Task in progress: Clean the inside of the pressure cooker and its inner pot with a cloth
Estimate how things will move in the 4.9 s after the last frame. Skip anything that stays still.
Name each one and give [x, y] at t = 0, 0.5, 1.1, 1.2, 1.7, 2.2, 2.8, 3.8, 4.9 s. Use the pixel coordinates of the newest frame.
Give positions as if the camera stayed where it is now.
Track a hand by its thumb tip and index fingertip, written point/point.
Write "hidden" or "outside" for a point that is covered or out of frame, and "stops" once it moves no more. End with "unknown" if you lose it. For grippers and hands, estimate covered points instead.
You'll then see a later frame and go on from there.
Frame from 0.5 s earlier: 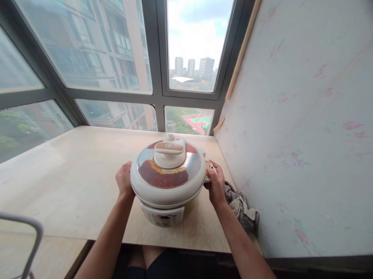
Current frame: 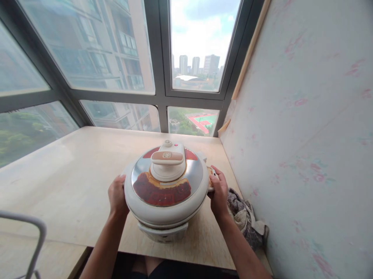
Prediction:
right hand: [212, 174]/[211, 167] [213, 175]/[212, 167] [208, 169]/[209, 169] [207, 168]/[208, 169] [210, 172]/[208, 167] [212, 172]/[209, 167] [213, 172]/[210, 167] [211, 172]/[208, 168] [213, 171]/[215, 159]

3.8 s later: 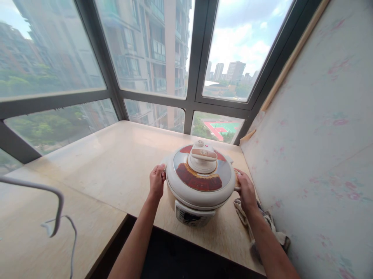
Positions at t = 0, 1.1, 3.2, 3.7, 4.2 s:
right hand: [237, 173]/[233, 170] [241, 171]/[242, 162] [191, 157]/[192, 152] [190, 155]/[194, 152] [190, 151]/[197, 149]

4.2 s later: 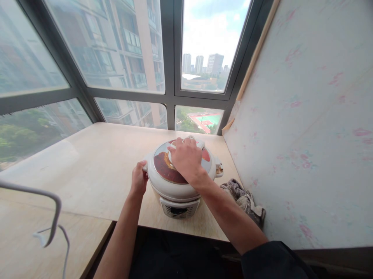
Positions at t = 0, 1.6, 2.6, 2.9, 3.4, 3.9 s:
cream and gold pressure cooker body: [181, 194] [181, 186] [179, 181] stops
white and red pressure cooker lid: [181, 166] [196, 116] [208, 142] [209, 148] [210, 150] hidden
right hand: [169, 147]/[177, 144] [193, 101]/[200, 109] [206, 133]/[212, 133] [207, 138]/[213, 137] [205, 141]/[209, 140] unknown

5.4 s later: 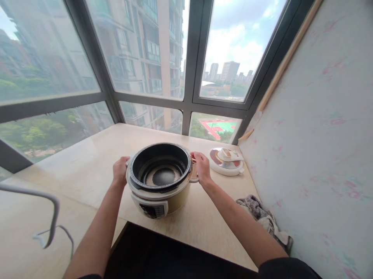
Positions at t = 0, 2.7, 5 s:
cream and gold pressure cooker body: [160, 184] [166, 177] [150, 175]
black inner pot: [161, 167] [243, 193] [224, 202]
right hand: [195, 153]/[190, 155] [270, 191]/[262, 180] [182, 188]/[184, 165]

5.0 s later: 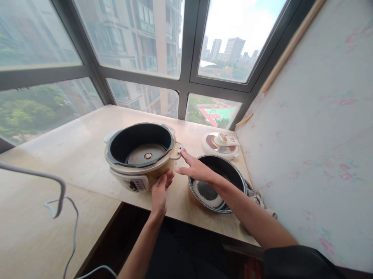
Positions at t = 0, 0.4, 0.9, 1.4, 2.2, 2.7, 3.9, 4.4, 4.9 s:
black inner pot: [217, 184] [217, 184] [216, 186] [215, 190] [215, 196] [212, 194] stops
gray and beige cloth: [256, 201] [256, 201] [256, 201] [269, 244] hidden outside outside outside hidden
left hand: [167, 174]/[170, 173] [192, 185]/[184, 172] [193, 189]/[185, 168] [192, 190]/[188, 169] [194, 189]/[190, 171] [195, 189]/[187, 170] [192, 187]/[184, 169] stops
right hand: [174, 171]/[177, 148] [210, 168]/[209, 155] [238, 200]/[241, 183] [241, 209]/[243, 188] [237, 238]/[256, 224] [238, 214]/[256, 207] [237, 227]/[246, 214] [244, 229]/[247, 215] unknown

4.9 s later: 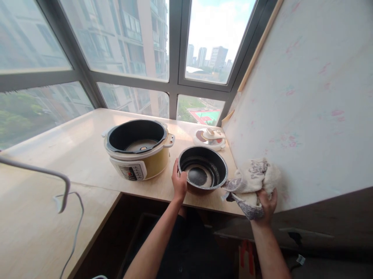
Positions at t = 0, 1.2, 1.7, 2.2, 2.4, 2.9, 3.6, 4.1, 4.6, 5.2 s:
gray and beige cloth: hidden [196, 178] [204, 180] [195, 169] [195, 161] [219, 172] [201, 181] [207, 173] [202, 175] [195, 177]
left hand: [184, 172]/[178, 158] [169, 168]/[176, 160] [180, 166]/[180, 160] [178, 166]/[183, 161] [186, 169]/[184, 159] stops

